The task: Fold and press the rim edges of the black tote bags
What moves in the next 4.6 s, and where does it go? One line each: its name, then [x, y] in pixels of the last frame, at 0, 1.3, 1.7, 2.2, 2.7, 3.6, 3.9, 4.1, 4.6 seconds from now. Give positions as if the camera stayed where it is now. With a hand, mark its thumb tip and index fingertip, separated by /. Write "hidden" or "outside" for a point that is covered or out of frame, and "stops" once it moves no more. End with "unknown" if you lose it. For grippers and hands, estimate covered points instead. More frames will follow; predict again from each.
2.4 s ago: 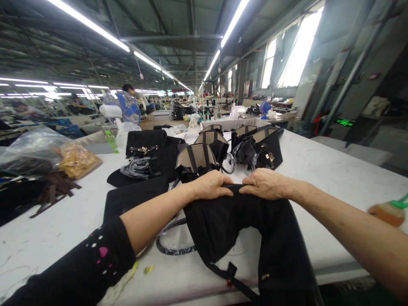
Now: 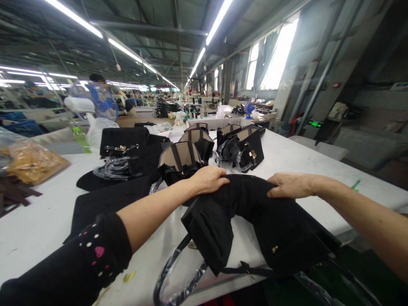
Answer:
black tote bag with gold hardware: [255, 214] [257, 226] [264, 226] [279, 224] [226, 242] [221, 259] stops
left hand: [230, 182]/[223, 183] [254, 185]/[249, 181] [191, 184]/[189, 176] [237, 244]/[226, 201] [187, 231]/[197, 211] [184, 232]/[197, 215] [197, 244]/[201, 217] [195, 242]/[200, 213] [193, 227]/[200, 214]
right hand: [272, 197]/[273, 200] [253, 191]/[251, 186] unknown

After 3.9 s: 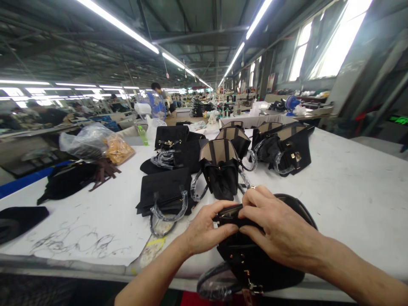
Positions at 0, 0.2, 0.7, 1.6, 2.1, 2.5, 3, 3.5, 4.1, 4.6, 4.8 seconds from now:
black tote bag with gold hardware: [263, 251] [262, 251] [262, 253] [258, 250] [267, 246] [266, 245] [268, 244] [262, 239] stops
left hand: [237, 230]/[241, 208] [235, 229]/[240, 204] [234, 215]/[239, 205] [240, 209]/[241, 210] [248, 201]/[248, 204] [248, 202]/[252, 202] [267, 196]/[259, 202] [249, 193]/[250, 190] [263, 191]/[264, 188] stops
right hand: [245, 222]/[244, 225] [245, 221]/[242, 222] [251, 212]/[256, 224] [250, 203]/[254, 212] [277, 201]/[282, 213] [277, 196]/[289, 206] [275, 192]/[284, 201] [279, 192]/[276, 188] [280, 186]/[280, 186] [282, 183]/[283, 187] [282, 182]/[282, 187]

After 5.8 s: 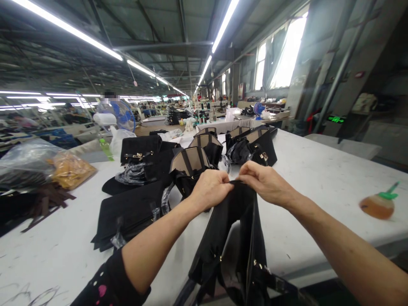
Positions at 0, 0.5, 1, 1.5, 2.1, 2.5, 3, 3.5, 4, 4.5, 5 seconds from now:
black tote bag with gold hardware: [233, 238] [253, 241] [261, 236] [260, 230] [259, 230] [257, 228] [256, 224] stops
left hand: [231, 186]/[226, 190] [223, 193]/[226, 182] [259, 203]/[255, 200] [257, 186]/[253, 189] [256, 182]/[251, 182] [257, 181]/[250, 180] [244, 184]/[243, 184] [237, 186]/[235, 179] [240, 181]/[233, 185] [235, 177]/[231, 182] [237, 180]/[233, 182]
right hand: [242, 177]/[242, 179] [279, 251]/[280, 210] [290, 221]/[288, 211] [292, 204]/[292, 203] [286, 196]/[286, 199] [273, 189]/[274, 194] [261, 181]/[264, 187] stops

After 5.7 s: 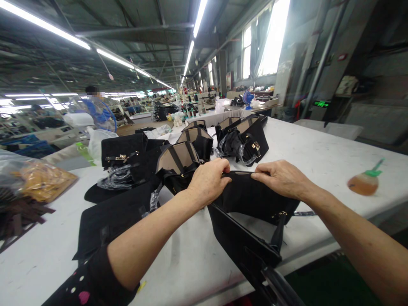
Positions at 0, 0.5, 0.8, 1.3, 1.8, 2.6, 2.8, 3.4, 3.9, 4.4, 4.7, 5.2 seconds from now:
black tote bag with gold hardware: [250, 218] [251, 218] [251, 219] [250, 219] [252, 219] [258, 216] [259, 213] [258, 214] stops
left hand: [230, 180]/[227, 174] [233, 180]/[235, 175] [238, 179]/[234, 177] [236, 173]/[233, 174] [235, 172]/[232, 173] [222, 183]/[223, 177] [225, 182]/[224, 177] stops
right hand: [253, 174]/[260, 182] [253, 174]/[259, 181] [253, 175]/[260, 182] [253, 175]/[262, 183] [253, 175]/[256, 182] [260, 174]/[261, 181] [258, 172]/[259, 178] [259, 172]/[255, 177] [241, 170]/[242, 174] [238, 175]/[236, 175] [235, 173]/[237, 178] [237, 176]/[232, 175]

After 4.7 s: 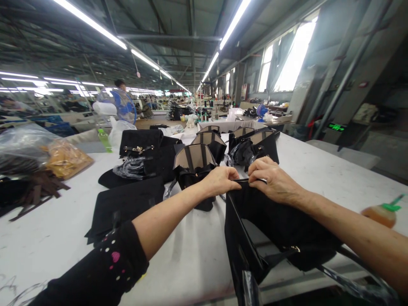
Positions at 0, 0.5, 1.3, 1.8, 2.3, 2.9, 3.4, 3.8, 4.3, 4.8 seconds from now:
black tote bag with gold hardware: [268, 228] [268, 228] [269, 227] [268, 227] [269, 228] [268, 227] [267, 223] [266, 222] [265, 223] [242, 217]
left hand: [241, 187]/[239, 185] [241, 188]/[239, 185] [241, 188]/[239, 185] [240, 189]/[243, 187] [239, 188]/[240, 189] [239, 189]/[241, 189] [239, 184]/[237, 186] [243, 189]/[237, 183] [232, 189]/[237, 188] [222, 183]/[233, 181]
right hand: [251, 181]/[252, 187] [252, 185]/[247, 183] [251, 182]/[248, 184] [251, 181]/[250, 183] [251, 181]/[250, 182] [251, 181]/[250, 183] [259, 164]/[255, 167] [255, 181]/[252, 182] [256, 188]/[251, 188] [249, 184]/[244, 186]

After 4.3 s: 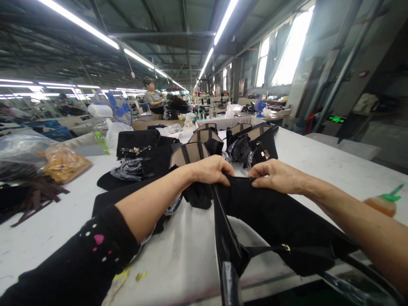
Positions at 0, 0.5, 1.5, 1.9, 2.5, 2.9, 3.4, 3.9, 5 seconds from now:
black tote bag with gold hardware: [261, 219] [239, 214] [231, 215] [233, 215] [235, 216] [237, 215] [226, 216] [215, 220] [217, 222]
left hand: [228, 187]/[233, 185] [218, 182]/[229, 179] [224, 185]/[221, 181] [223, 184]/[221, 182] [226, 181]/[222, 183] [225, 181]/[222, 183] [221, 193]/[217, 176] [196, 197]/[202, 181] [200, 192]/[196, 194]
right hand: [252, 184]/[247, 184] [245, 181]/[240, 183] [234, 181]/[236, 183] [234, 182]/[235, 183] [235, 181]/[237, 184] [237, 181]/[236, 184] [228, 183]/[231, 185] [232, 185]/[237, 187] [235, 190]/[240, 190]

